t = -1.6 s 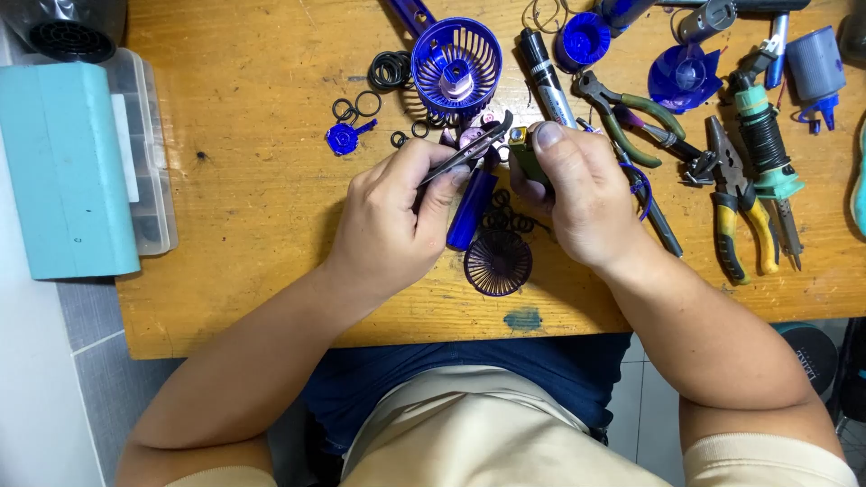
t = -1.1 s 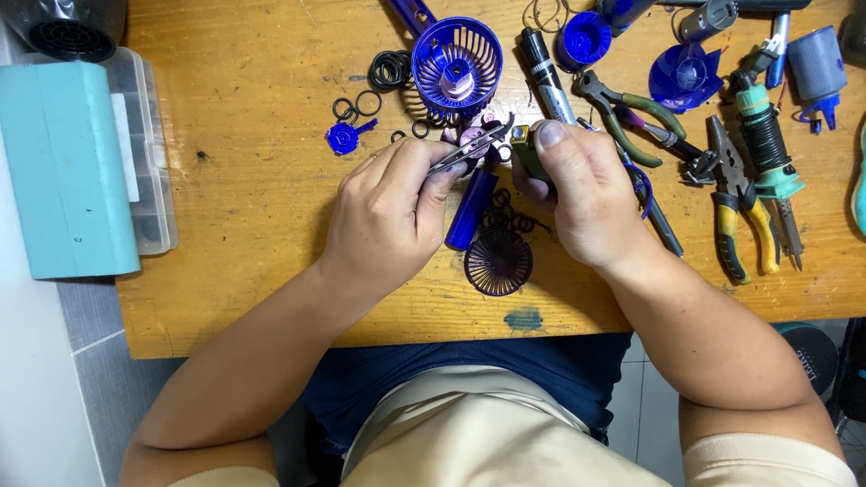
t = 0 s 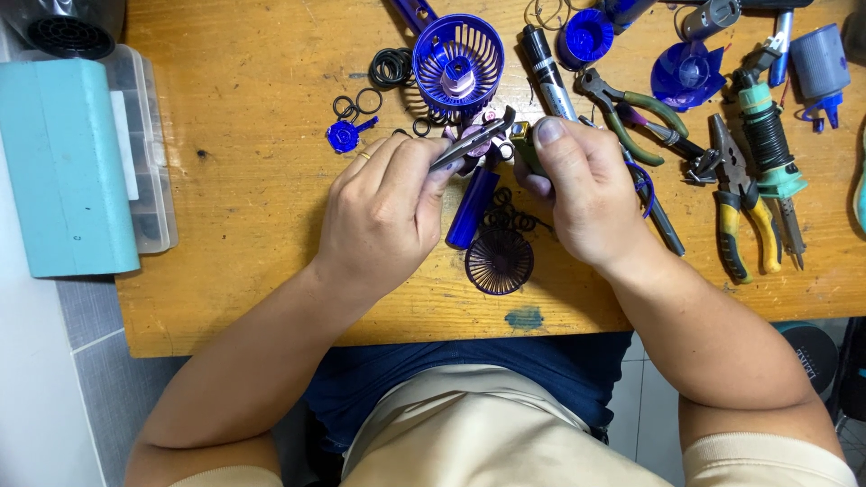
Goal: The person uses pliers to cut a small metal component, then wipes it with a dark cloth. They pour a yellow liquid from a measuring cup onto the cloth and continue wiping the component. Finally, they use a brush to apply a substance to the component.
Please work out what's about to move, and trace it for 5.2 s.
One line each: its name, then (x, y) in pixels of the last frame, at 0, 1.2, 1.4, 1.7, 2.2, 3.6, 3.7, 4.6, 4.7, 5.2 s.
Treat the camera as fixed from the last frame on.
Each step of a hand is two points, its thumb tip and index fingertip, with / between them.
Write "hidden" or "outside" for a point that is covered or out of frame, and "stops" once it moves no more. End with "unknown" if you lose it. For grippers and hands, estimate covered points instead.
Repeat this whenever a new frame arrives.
metal tweezers: (464, 145) (480, 153) (481, 154) (483, 155) (479, 152) (464, 143) (463, 143) (441, 124) (422, 147) (381, 240)
green lighter: (528, 147) (525, 146) (525, 146) (524, 149) (534, 143) (525, 137) (525, 137) (547, 131) (551, 123) (545, 150)
small dark curved plastic piece: (506, 118) (511, 120) (512, 120) (514, 123) (513, 118) (511, 114) (510, 112) (477, 86) (464, 105) (411, 219)
left hand: (446, 161)/(447, 152) (469, 164)/(479, 195) (463, 170)/(477, 200) (468, 173)/(474, 206) (466, 169)/(474, 192) (447, 156)/(444, 146) (445, 157)/(441, 145) (433, 154)/(441, 169) (419, 171)/(423, 187) (377, 248)/(356, 282)
right hand: (541, 123)/(513, 181) (546, 130)/(518, 169) (551, 133)/(518, 166) (548, 138)/(516, 168) (557, 135)/(524, 165) (548, 126)/(528, 154) (546, 130)/(526, 158) (590, 107)/(577, 166) (595, 98)/(561, 165) (577, 132)/(533, 174)

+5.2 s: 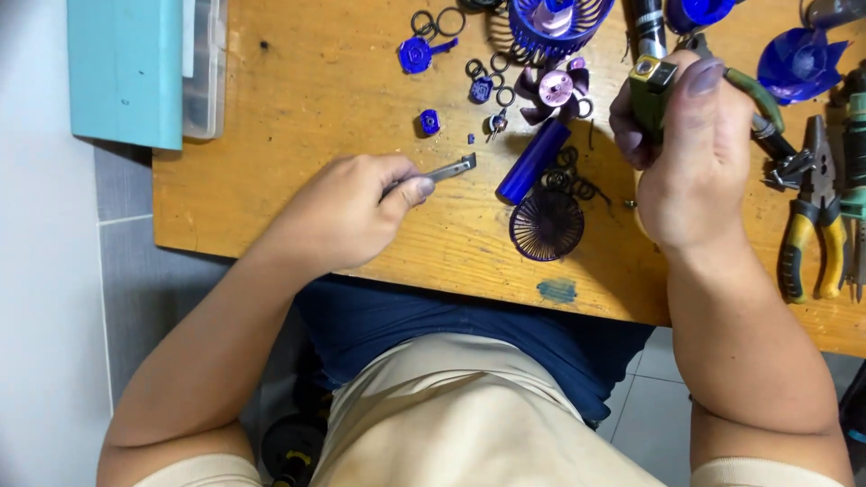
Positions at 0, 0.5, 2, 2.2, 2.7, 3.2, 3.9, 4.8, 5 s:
metal tweezers: (433, 176) (413, 175) (406, 189) (426, 193) (471, 124) (477, 127) (485, 118) (492, 127) (505, 122)
green lighter: (651, 97) (645, 104) (620, 115) (627, 111) (643, 87) (535, 144) (539, 134) (674, 124) (683, 120)
small dark curved plastic piece: (468, 161) (453, 160) (432, 159) (432, 159) hidden hidden hidden hidden hidden
small metal motor rotor: (497, 123) (497, 123) (497, 123) (497, 123) (497, 123) (497, 123) (510, 121) (551, 125) (559, 120)
left hand: (427, 184)/(397, 214) (419, 182)/(384, 212) (385, 199)/(365, 212) (404, 207)/(381, 219) (447, 134)/(425, 137) (453, 133)/(435, 132) (439, 126)/(437, 131) (470, 141)/(475, 118) (469, 133)/(476, 120)
right hand: (708, 72)/(621, 130) (704, 78)/(619, 124) (664, 104)/(619, 134) (672, 102)/(624, 130) (625, 102)/(635, 96) (492, 172)/(545, 127) (517, 144)/(531, 118) (558, 143)/(622, 127) (564, 139)/(631, 122)

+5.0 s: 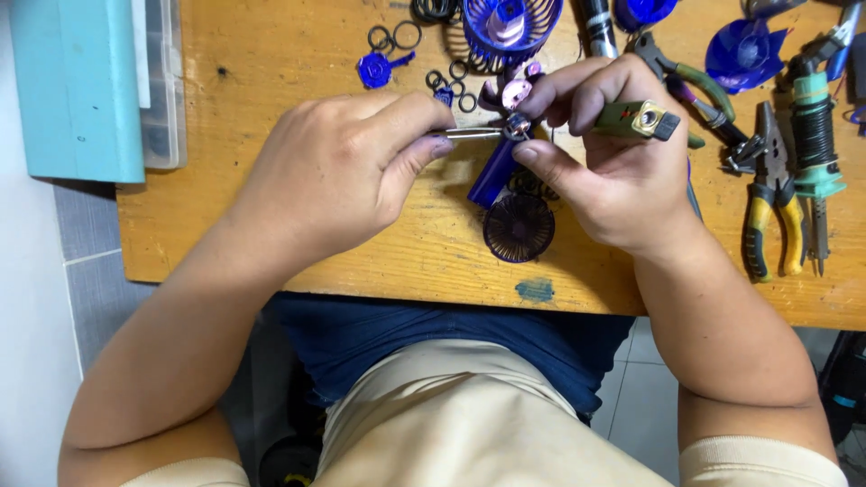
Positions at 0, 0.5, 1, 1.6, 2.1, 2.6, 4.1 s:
metal tweezers: (467, 133) (477, 150) (494, 167) (462, 82) (509, 121) (511, 115) (503, 91)
green lighter: (633, 120) (626, 95) (620, 90) (666, 67) (664, 70) (715, 75) (579, 101)
small dark curved plastic piece: hidden hidden hidden (523, 55) (550, 84) (573, 109) (559, 70)
small metal motor rotor: (518, 127) (523, 132) (527, 131) hidden hidden hidden (483, 127)
left hand: (433, 145)/(439, 133) (470, 166)/(487, 114) (459, 149)/(505, 129) (516, 90)/(527, 28) (529, 145)/(538, 79) (498, 128)/(508, 126) (482, 102)/(479, 96)
right hand: (525, 145)/(585, 125) (539, 147)/(583, 117) (541, 145)/(579, 112) (570, 87)/(620, 75) (565, 113)/(610, 99) (599, 109)/(663, 93) (605, 83)/(592, 144)

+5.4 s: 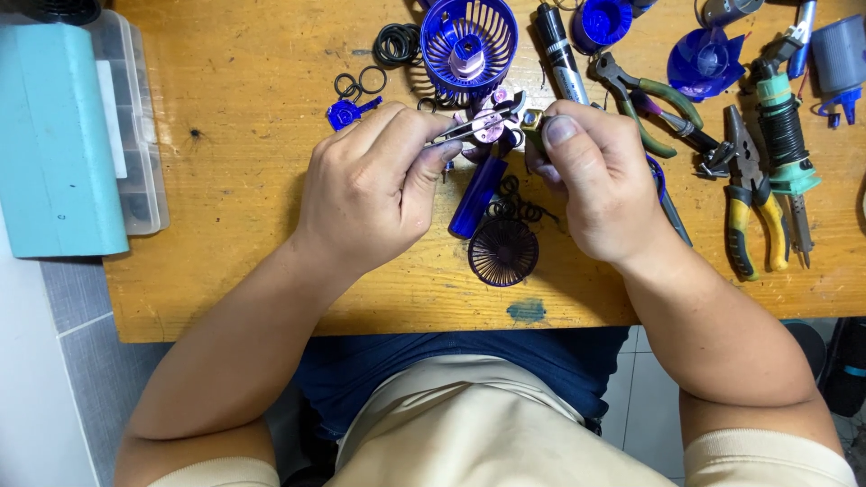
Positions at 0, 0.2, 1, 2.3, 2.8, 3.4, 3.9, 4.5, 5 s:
metal tweezers: (463, 130) (464, 132) (466, 129) (465, 122) (471, 127) (473, 128) (475, 129) (476, 142) (480, 150)
green lighter: (533, 131) (527, 130) (533, 124) (566, 138) (554, 145) (550, 150) (550, 149) (548, 157) (541, 160)
left hand: (445, 140)/(447, 126) (448, 142)/(447, 133) (449, 146)/(442, 148) (451, 141)/(450, 159) (455, 145)/(451, 161) (456, 145)/(454, 160) (457, 146)/(452, 162) (453, 158)/(459, 192) (456, 165)/(451, 204)
right hand: (554, 119)/(558, 176) (544, 122)/(556, 175) (551, 120)/(556, 161) (571, 143)/(567, 99) (555, 151)/(559, 111) (554, 160)/(557, 120) (553, 161)/(558, 118) (555, 172)/(566, 133) (550, 182)/(565, 142)

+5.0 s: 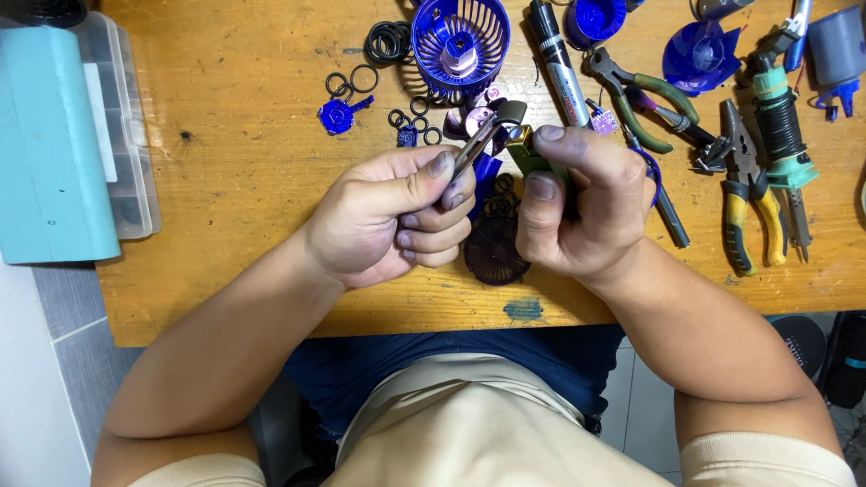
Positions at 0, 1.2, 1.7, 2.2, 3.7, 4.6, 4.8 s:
green lighter: (536, 158) (551, 154) (538, 162) (536, 169) (557, 153) (557, 150) (549, 153)
left hand: (448, 165)/(445, 204) (451, 169)/(444, 214) (453, 171)/(446, 217) (453, 166)/(455, 204) (450, 160)/(451, 166) (430, 153)/(432, 132) (409, 148)/(429, 124)
right hand: (545, 180)/(560, 139) (568, 179)/(585, 135) (551, 188)/(565, 143) (549, 191)/(563, 153) (568, 168)/(577, 129) (570, 166)/(576, 125) (564, 167)/(564, 129)

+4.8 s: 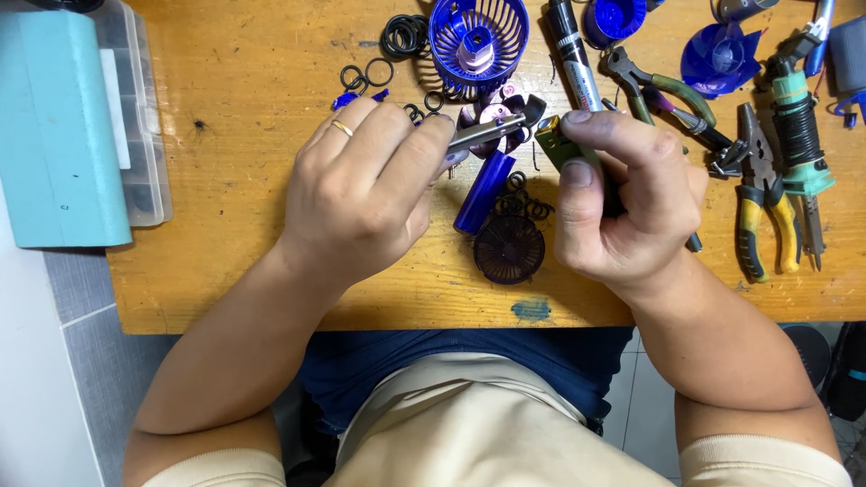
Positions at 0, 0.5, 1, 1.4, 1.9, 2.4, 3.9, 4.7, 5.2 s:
metal tweezers: (483, 131) (480, 125) (446, 108) (361, 242) (354, 218) (337, 215) hidden (410, 287) (428, 231)
green lighter: (566, 149) (571, 144) (583, 141) (577, 143) (554, 135) (556, 138) (566, 159) (564, 175) (564, 175)
small dark curved plastic piece: (533, 110) (528, 103) (512, 82) (403, 234) (389, 208) (381, 211) stops
left hand: (425, 140)/(445, 116) (411, 132)/(438, 111) (419, 126)/(415, 121) (339, 248)/(338, 248) (337, 227)/(327, 229) (344, 244)/(322, 220) (304, 21)/(305, 52) (411, 298)/(430, 298) (461, 402)/(443, 390)
right hand: (580, 163)/(581, 125) (587, 152)/(582, 121) (611, 160)/(697, 72) (585, 173)/(613, 88) (555, 161)/(559, 95) (560, 162)/(565, 97) (585, 168)/(605, 156) (435, 327)/(420, 288) (410, 235)/(414, 223)

